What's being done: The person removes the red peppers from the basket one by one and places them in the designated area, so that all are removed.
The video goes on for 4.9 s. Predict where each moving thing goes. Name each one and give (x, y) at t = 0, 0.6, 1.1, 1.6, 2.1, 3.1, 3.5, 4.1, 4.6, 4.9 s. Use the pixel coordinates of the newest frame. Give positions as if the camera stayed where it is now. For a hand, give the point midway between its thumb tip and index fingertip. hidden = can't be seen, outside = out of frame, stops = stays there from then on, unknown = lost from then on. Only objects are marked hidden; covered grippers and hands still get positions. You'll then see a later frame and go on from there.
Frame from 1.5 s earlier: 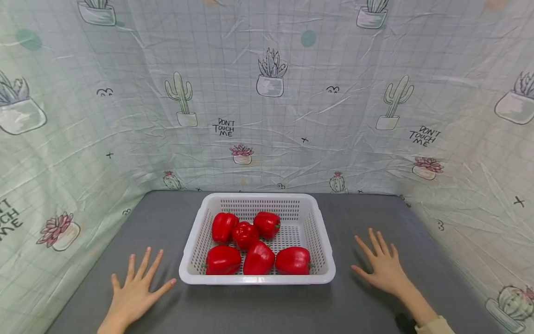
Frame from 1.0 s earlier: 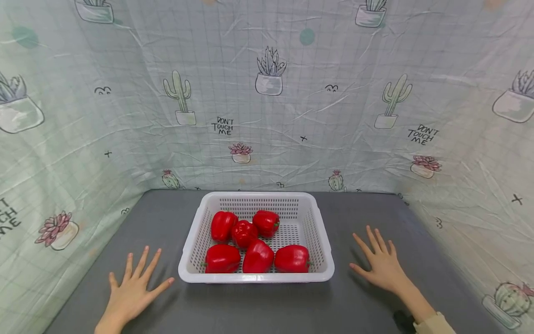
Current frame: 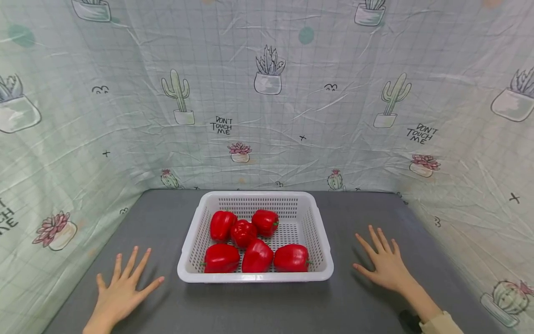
left hand: (153, 265) (148, 263) (158, 260) (176, 260) (196, 262) (205, 255) stops
right hand: (354, 251) (354, 250) (342, 248) (330, 247) (318, 250) (298, 253) (293, 252) (287, 258) stops

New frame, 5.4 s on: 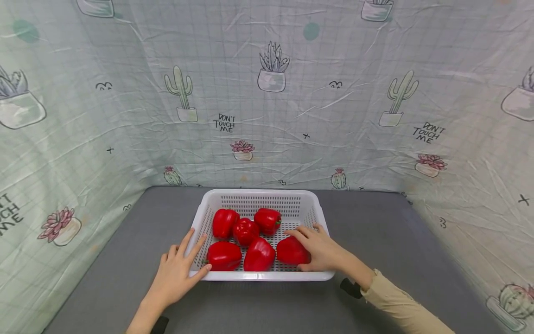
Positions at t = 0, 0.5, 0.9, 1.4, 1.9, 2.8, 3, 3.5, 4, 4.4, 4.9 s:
red bell pepper: (294, 250) (300, 247) (306, 244) (314, 239) (319, 237) (347, 214) (351, 211) (354, 205) (352, 201) (348, 199) (341, 201)
right hand: (290, 252) (295, 249) (300, 248) (305, 239) (311, 239) (340, 213) (345, 210) (349, 203) (347, 199) (343, 197) (337, 197)

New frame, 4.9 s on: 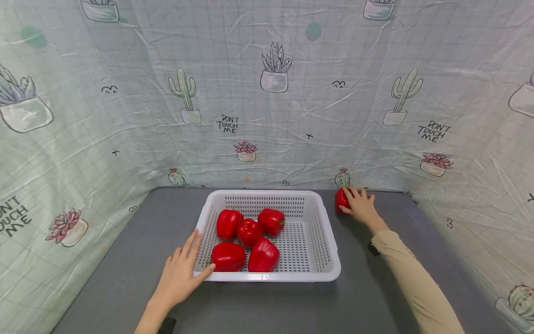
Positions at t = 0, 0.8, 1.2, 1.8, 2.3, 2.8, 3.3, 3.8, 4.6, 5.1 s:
right hand: (341, 197) (338, 198) (339, 198) (339, 198) (331, 204) (314, 221) (290, 242) (276, 248) (265, 255) (269, 257)

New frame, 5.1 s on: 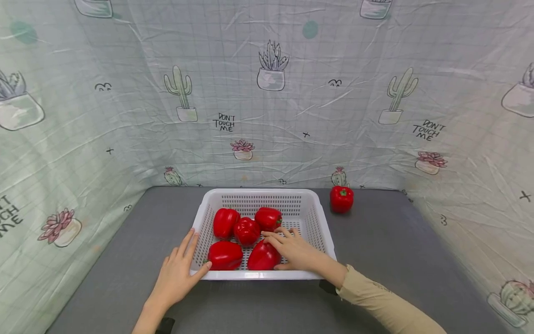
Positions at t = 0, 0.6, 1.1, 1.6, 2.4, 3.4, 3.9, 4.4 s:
red bell pepper: (264, 255) (267, 256) (272, 252) (279, 249) (288, 243) (310, 237) (317, 236) (325, 232)
right hand: (266, 256) (269, 258) (270, 255) (273, 253) (282, 246) (302, 241) (310, 240) (319, 236)

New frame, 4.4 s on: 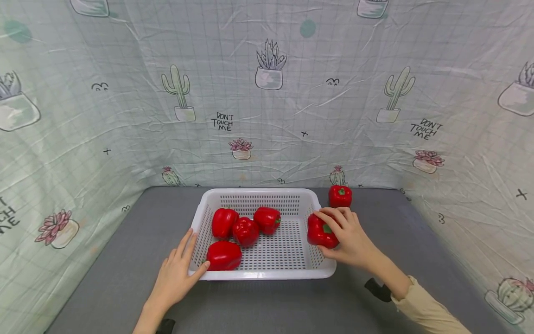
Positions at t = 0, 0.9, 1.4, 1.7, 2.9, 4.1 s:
red bell pepper: (323, 230) (347, 218) (358, 214) (364, 212) (368, 207) (365, 202)
right hand: (317, 234) (342, 219) (354, 213) (360, 210) (365, 207) (361, 201)

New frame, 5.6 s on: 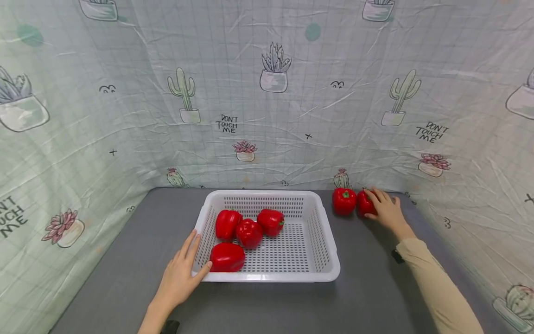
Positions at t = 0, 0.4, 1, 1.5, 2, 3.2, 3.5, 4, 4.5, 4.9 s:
right hand: (365, 203) (363, 204) (350, 203) (332, 206) (309, 199) (265, 200) (264, 207) (264, 215) (265, 224) (267, 225)

